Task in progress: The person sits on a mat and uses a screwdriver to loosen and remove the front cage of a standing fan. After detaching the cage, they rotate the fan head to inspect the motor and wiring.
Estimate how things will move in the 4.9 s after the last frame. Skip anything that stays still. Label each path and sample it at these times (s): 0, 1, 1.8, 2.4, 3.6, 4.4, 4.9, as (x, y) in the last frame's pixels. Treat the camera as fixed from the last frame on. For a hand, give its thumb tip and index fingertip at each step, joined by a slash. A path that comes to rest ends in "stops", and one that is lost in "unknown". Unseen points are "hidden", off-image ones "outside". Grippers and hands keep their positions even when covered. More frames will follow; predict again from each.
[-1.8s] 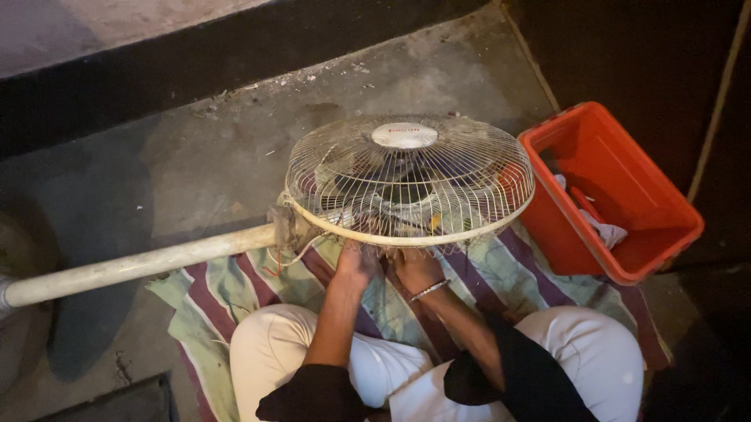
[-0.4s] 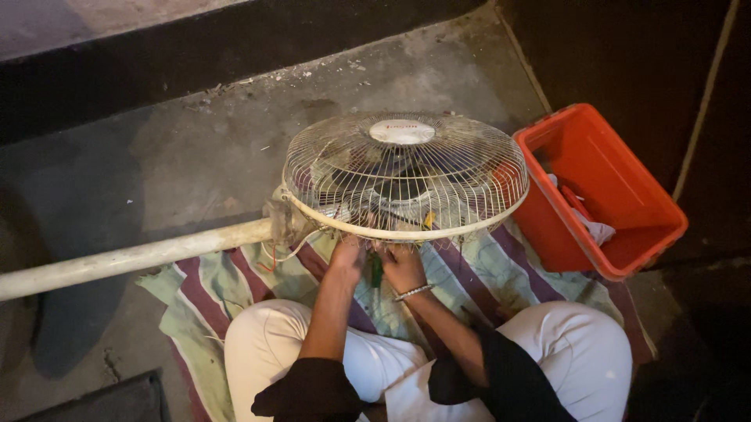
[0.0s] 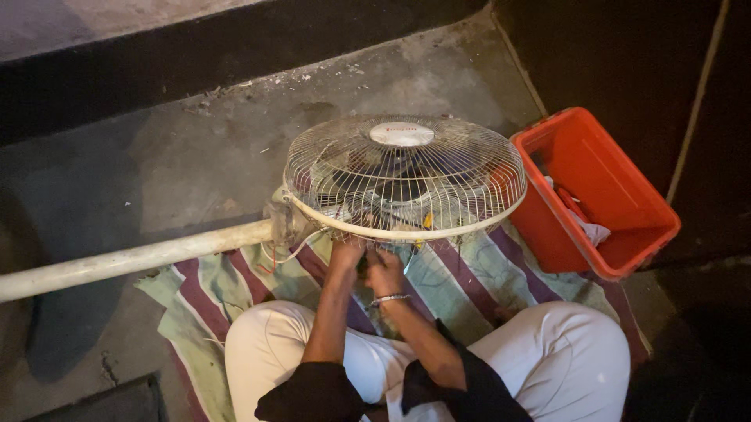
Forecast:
right hand: (369, 251)/(362, 258) (367, 247)/(365, 251) (387, 254)/(395, 237) (408, 245)/(413, 242) (398, 244)/(408, 237) (380, 258)/(382, 244) (374, 256)/(384, 254)

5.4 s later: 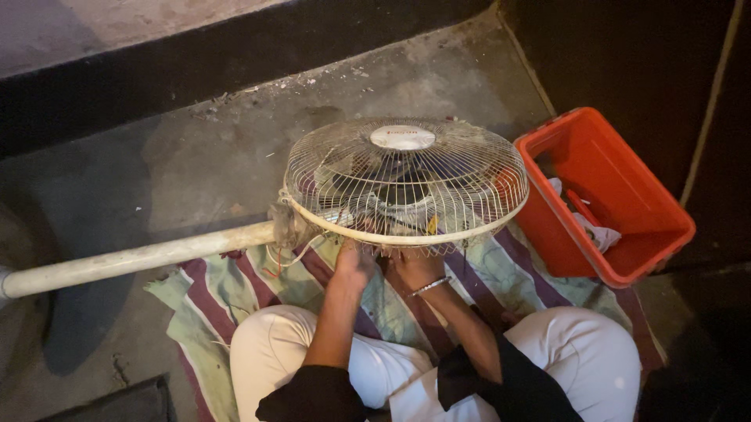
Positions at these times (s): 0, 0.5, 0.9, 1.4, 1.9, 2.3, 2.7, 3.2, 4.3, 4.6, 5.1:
green-handled screwdriver: hidden hidden (376, 271) (367, 266) (365, 265) (363, 267) (361, 267) (384, 281) hidden hidden hidden
left hand: (357, 226)/(364, 224) (356, 226)/(365, 224) (356, 225)/(364, 223) (370, 231)/(370, 229) (368, 233)/(369, 231) (367, 231)/(371, 233) (362, 230)/(368, 231) (372, 242)/(378, 243) (359, 231)/(367, 230) stops
right hand: (393, 254)/(393, 245) (388, 253)/(390, 245) (376, 248)/(379, 255) (372, 250)/(366, 254) (371, 257)/(367, 256) (367, 258)/(366, 255) (366, 258)/(364, 265) (381, 263)/(388, 274) (411, 247)/(429, 241) (417, 249)/(421, 239) (410, 252)/(415, 245)

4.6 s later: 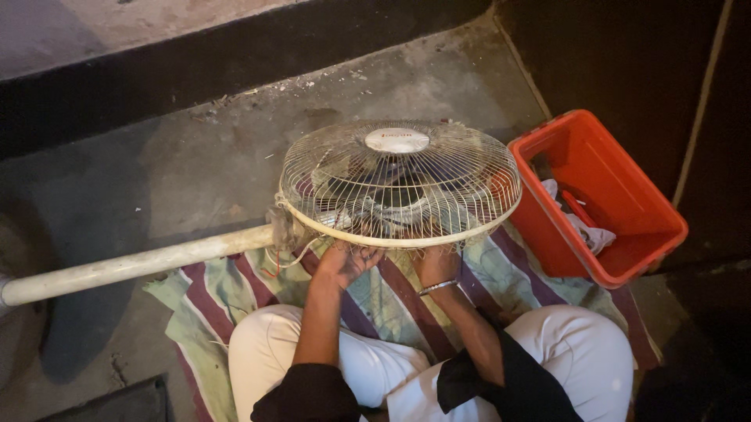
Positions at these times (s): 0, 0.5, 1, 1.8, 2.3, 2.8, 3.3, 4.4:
green-handled screwdriver: hidden hidden hidden hidden hidden hidden (390, 257) (381, 271)
left hand: (360, 229)/(366, 231) (355, 229)/(365, 229) (357, 229)/(363, 229) (349, 227)/(358, 222) (348, 230)/(357, 227) (365, 240)/(368, 232) (370, 242)/(374, 235) (361, 237)/(368, 234)
right hand: (413, 249)/(417, 239) (406, 252)/(412, 245) (407, 251)/(413, 238) (393, 248)/(397, 239) (393, 251)/(393, 242) (389, 252)/(396, 243) (382, 263)/(391, 246) (374, 259)/(376, 261)

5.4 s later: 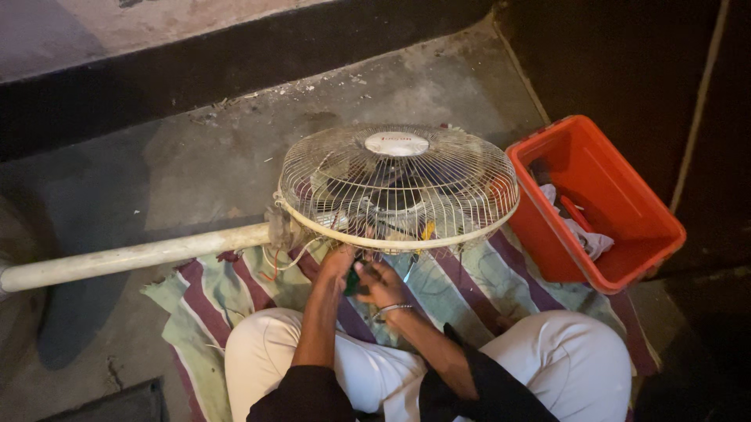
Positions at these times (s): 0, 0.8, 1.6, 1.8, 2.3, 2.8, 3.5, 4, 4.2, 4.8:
left hand: (365, 234)/(367, 251) (357, 242)/(365, 246) (360, 238)/(367, 246) (358, 237)/(364, 245) (357, 239)/(361, 239) (355, 241)/(362, 247) (353, 236)/(366, 236) stops
right hand: (359, 266)/(357, 266) (354, 272)/(353, 276) (353, 273)/(352, 274) (355, 276)/(356, 274) (354, 278)/(354, 275) (354, 283)/(357, 283) (420, 280)/(414, 266) (429, 262)/(422, 253) (428, 255)/(422, 252) (430, 256)/(426, 254)

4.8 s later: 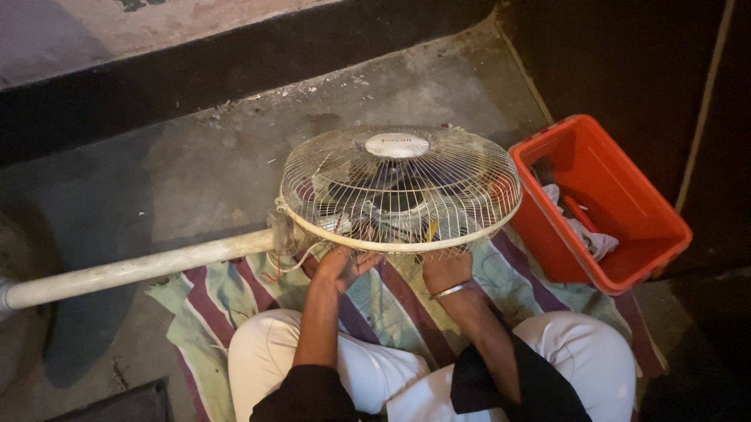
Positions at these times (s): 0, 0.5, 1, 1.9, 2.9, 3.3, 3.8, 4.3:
right hand: (430, 256)/(426, 254) (428, 255)/(426, 256) (423, 256)/(422, 254) (419, 261)/(413, 257) (415, 260)/(409, 248) (407, 258)/(413, 251) (397, 255)/(402, 247) (390, 258)/(393, 249)

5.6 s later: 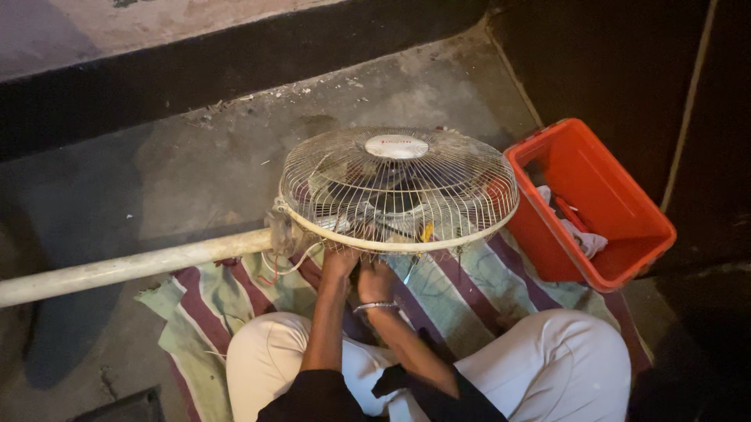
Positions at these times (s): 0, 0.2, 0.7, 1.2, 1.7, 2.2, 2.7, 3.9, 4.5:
green-handled screwdriver: (356, 273) (355, 272) (382, 267) hidden hidden hidden hidden hidden hidden
left hand: (361, 241)/(354, 232) (362, 241)/(353, 230) (358, 237)/(361, 246) (355, 235)/(364, 233) (354, 233)/(363, 231) (355, 235)/(364, 231) (352, 235)/(360, 233) (356, 234)/(359, 232) (356, 232)/(360, 242)
right hand: (366, 257)/(365, 265) (363, 260)/(364, 273) (389, 277)/(387, 273) (417, 260)/(414, 255) (419, 256)/(414, 247) (406, 258)/(409, 255) (404, 259)/(405, 250) (385, 258)/(390, 251) (375, 258)/(381, 257)

